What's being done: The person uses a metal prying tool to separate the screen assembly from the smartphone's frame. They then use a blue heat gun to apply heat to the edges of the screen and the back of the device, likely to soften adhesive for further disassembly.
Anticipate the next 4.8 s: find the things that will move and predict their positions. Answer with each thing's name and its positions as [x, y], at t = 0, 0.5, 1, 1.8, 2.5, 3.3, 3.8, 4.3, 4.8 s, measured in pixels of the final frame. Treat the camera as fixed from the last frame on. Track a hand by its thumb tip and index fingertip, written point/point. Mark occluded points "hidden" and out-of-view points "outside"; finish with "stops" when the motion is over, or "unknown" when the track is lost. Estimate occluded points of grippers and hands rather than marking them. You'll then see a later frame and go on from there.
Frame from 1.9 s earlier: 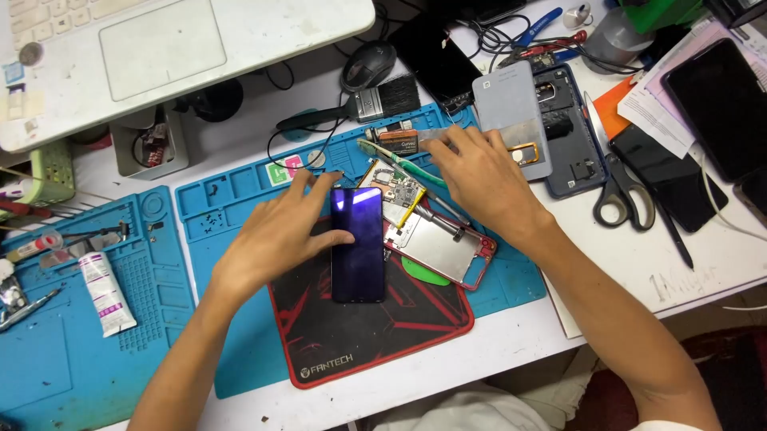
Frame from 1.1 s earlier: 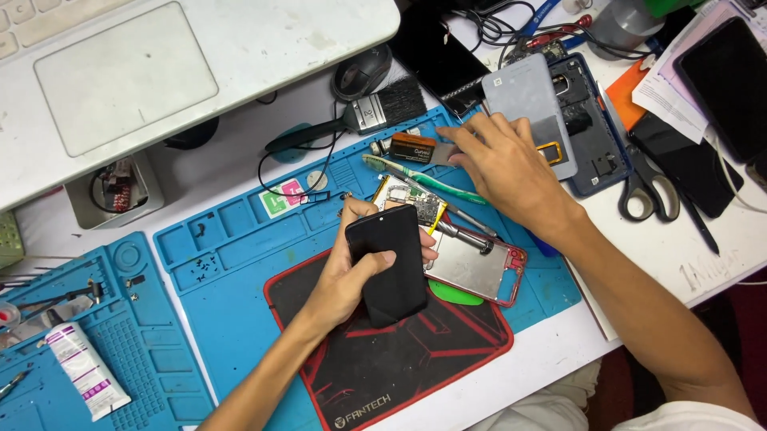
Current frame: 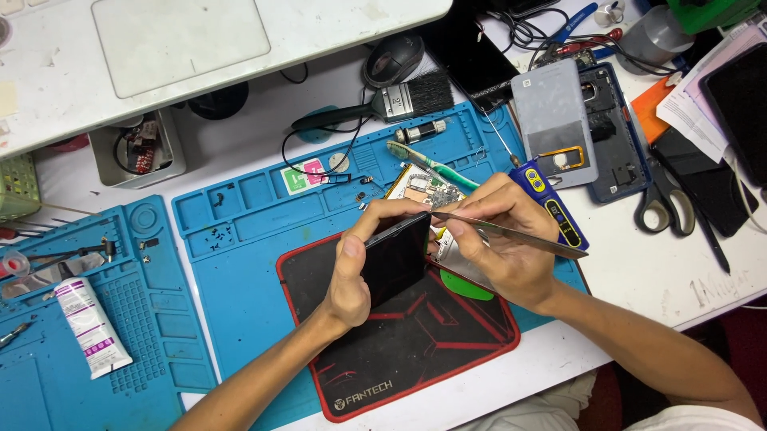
black smartphone: [394, 257] [397, 257] [404, 257] [400, 265] [404, 266] [363, 241] [365, 244] [367, 250] [373, 254]
metal pry tool with black and orange handle: [509, 233] [512, 236] [496, 236] [511, 220] [529, 211] [470, 223] [479, 240] [485, 261] [521, 268]
left hand: [354, 239]/[429, 212] [355, 240]/[429, 211] [366, 256]/[427, 213] [362, 237]/[435, 218] [353, 234]/[433, 231] [392, 221]/[361, 214] [394, 233]/[372, 228] [397, 247]/[375, 256] [399, 244]/[377, 248]
right hand: [453, 220]/[464, 217] [453, 224]/[463, 218] [441, 236]/[449, 228] [438, 220]/[440, 211] [451, 226]/[446, 217] [394, 220]/[394, 208] [405, 233]/[404, 233] [411, 247]/[405, 253] [451, 255]/[449, 250]

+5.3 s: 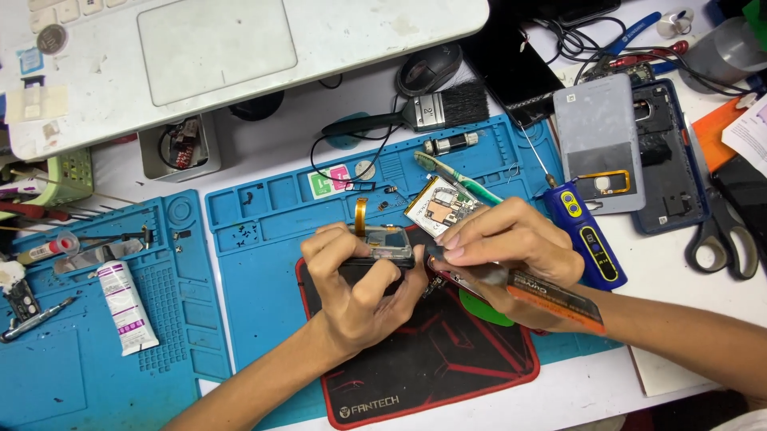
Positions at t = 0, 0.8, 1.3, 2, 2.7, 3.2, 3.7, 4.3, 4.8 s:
black smartphone: [383, 251] [387, 265] [382, 266] [380, 269] [384, 271] [385, 272] [380, 272] [386, 272] [387, 266]
metal pry tool with black and orange handle: [527, 291] [516, 306] [512, 307] [493, 301] [539, 312] [496, 311] [481, 308] [474, 290] [480, 294]
left hand: [415, 246]/[390, 269] [417, 256]/[397, 271] [416, 255]/[394, 266] [423, 262]/[387, 274] [418, 256]/[387, 271] [414, 261]/[384, 272] [423, 269]/[361, 279] [431, 263]/[373, 271] [390, 275]/[383, 262]
right hand: [436, 266]/[457, 257] [430, 275]/[441, 271] [427, 275]/[438, 273] [425, 278]/[414, 279] [450, 273]/[455, 273] [425, 280]/[425, 278] [413, 281]/[411, 275] [421, 279]/[409, 265] [424, 274]/[430, 276]

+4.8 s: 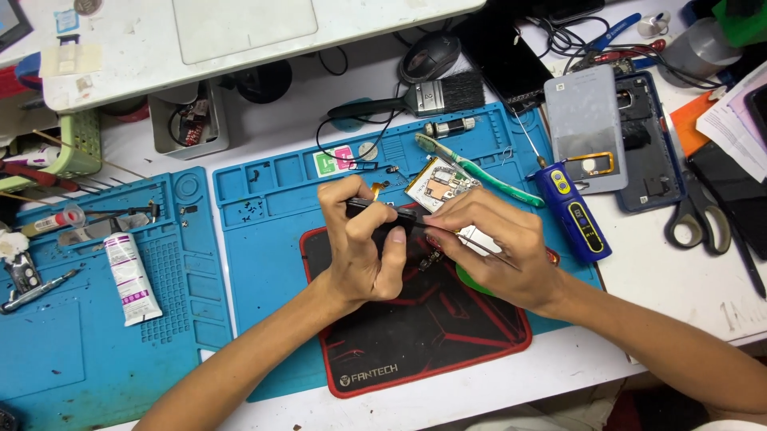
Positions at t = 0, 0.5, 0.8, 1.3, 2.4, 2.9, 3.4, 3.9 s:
black smartphone: [393, 224] [390, 218] [391, 215] [401, 229] [431, 226] [426, 238] [445, 217] [384, 203]
metal pry tool with black and orange handle: [479, 247] [453, 244] [464, 236] [503, 259] [518, 193] [500, 191] [530, 164] [479, 212]
left hand: [395, 233]/[390, 219] [394, 227]/[398, 216] [395, 221]/[400, 213] [436, 222]/[366, 180] [427, 254]/[442, 179] [423, 260]/[452, 195] [431, 240]/[440, 149] [372, 160]/[379, 135]
right hand: [427, 230]/[433, 230] [422, 239]/[426, 238] [429, 232]/[432, 233] [449, 249]/[459, 241] [472, 195]/[472, 189] [471, 209]/[469, 205] [490, 190]/[487, 179] [443, 237]/[435, 225]

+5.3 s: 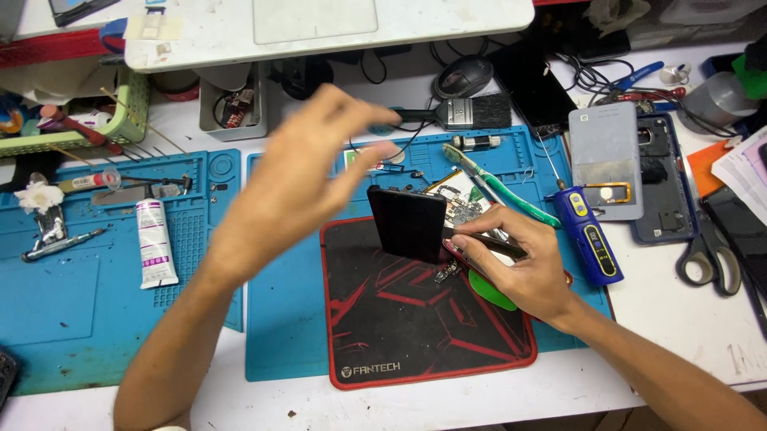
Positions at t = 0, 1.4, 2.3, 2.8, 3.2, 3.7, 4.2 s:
black smartphone: [409, 224] [413, 222] [417, 217] [418, 215] [418, 216] [422, 221] [445, 217]
metal pry tool with black and orange handle: [489, 243] [485, 241] [491, 241] [486, 238] [489, 238] [500, 245] [525, 231]
gray-blue square sheet with dark border: [81, 8] outside hidden hidden hidden hidden hidden
left hand: [389, 149]/[396, 122] [64, 46]/outside unknown
right hand: [457, 242]/[460, 234] [456, 243]/[459, 238] [462, 245]/[466, 233] [460, 237]/[465, 226] [459, 239]/[462, 229] [468, 245]/[470, 234] [491, 222]/[495, 218]

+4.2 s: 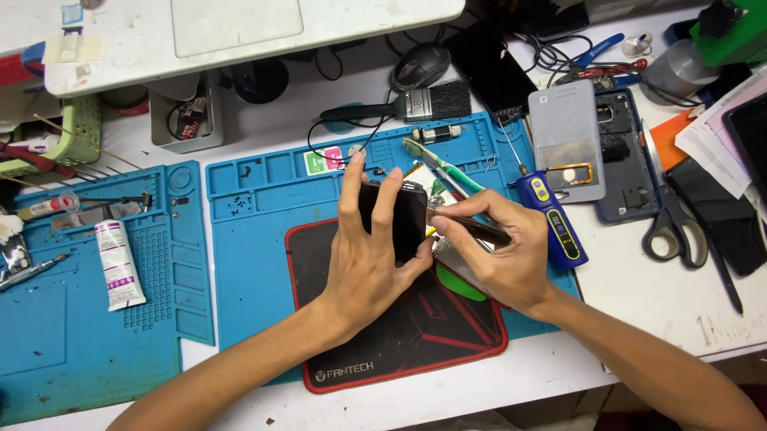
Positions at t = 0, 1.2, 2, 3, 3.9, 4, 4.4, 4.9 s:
black smartphone: [394, 218] [346, 200] [413, 210] [380, 222] [373, 229] [371, 230] [377, 230] [371, 240]
metal pry tool with black and orange handle: [472, 227] [446, 255] [526, 217] [447, 258] [499, 155] [491, 159] [534, 173] [482, 273]
left hand: [425, 231]/[397, 178] [304, 167]/[288, 162] [426, 236]/[336, 165] [399, 253]/[385, 200] [414, 238]/[369, 207] [415, 240]/[376, 207] [419, 241]/[376, 205] [394, 246]/[380, 238]
right hand: [439, 221]/[442, 216] [410, 239]/[414, 236] [479, 217]/[494, 205] [415, 244]/[420, 241] [491, 155]/[493, 147] [479, 169]/[488, 149] [512, 177]/[514, 167] [442, 255]/[464, 250]

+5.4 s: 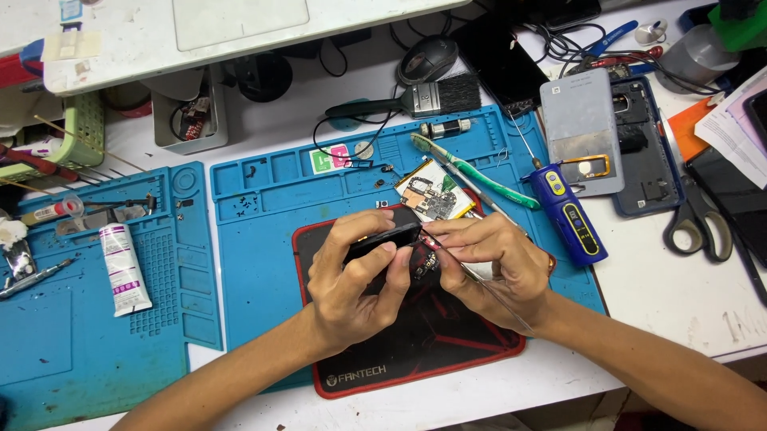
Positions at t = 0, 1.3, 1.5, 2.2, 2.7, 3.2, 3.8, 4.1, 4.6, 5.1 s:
black smartphone: [383, 242] [383, 251] [378, 246] [382, 245] [389, 257] [406, 264] [398, 234] [405, 228] [402, 239] [401, 226]
metal pry tool with black and orange handle: [461, 263] [459, 265] [476, 255] [491, 244] [478, 250] [508, 278] [502, 263] [493, 241] [514, 261] [506, 141]
left hand: [405, 250]/[400, 250] [407, 265]/[395, 267] [396, 255]/[383, 255] [388, 255]/[378, 256] [396, 270]/[384, 268] [406, 273]/[391, 268] [404, 243]/[411, 236] [400, 265]/[404, 263] [434, 255]/[380, 247] [433, 249]/[373, 225]
right hand: [438, 246]/[455, 255] [434, 253]/[452, 257] [438, 243]/[452, 239] [447, 241]/[453, 229] [439, 256]/[443, 248] [453, 268]/[442, 268] [438, 251]/[438, 244] [447, 221]/[450, 218] [450, 257]/[448, 241] [498, 174]/[514, 124]

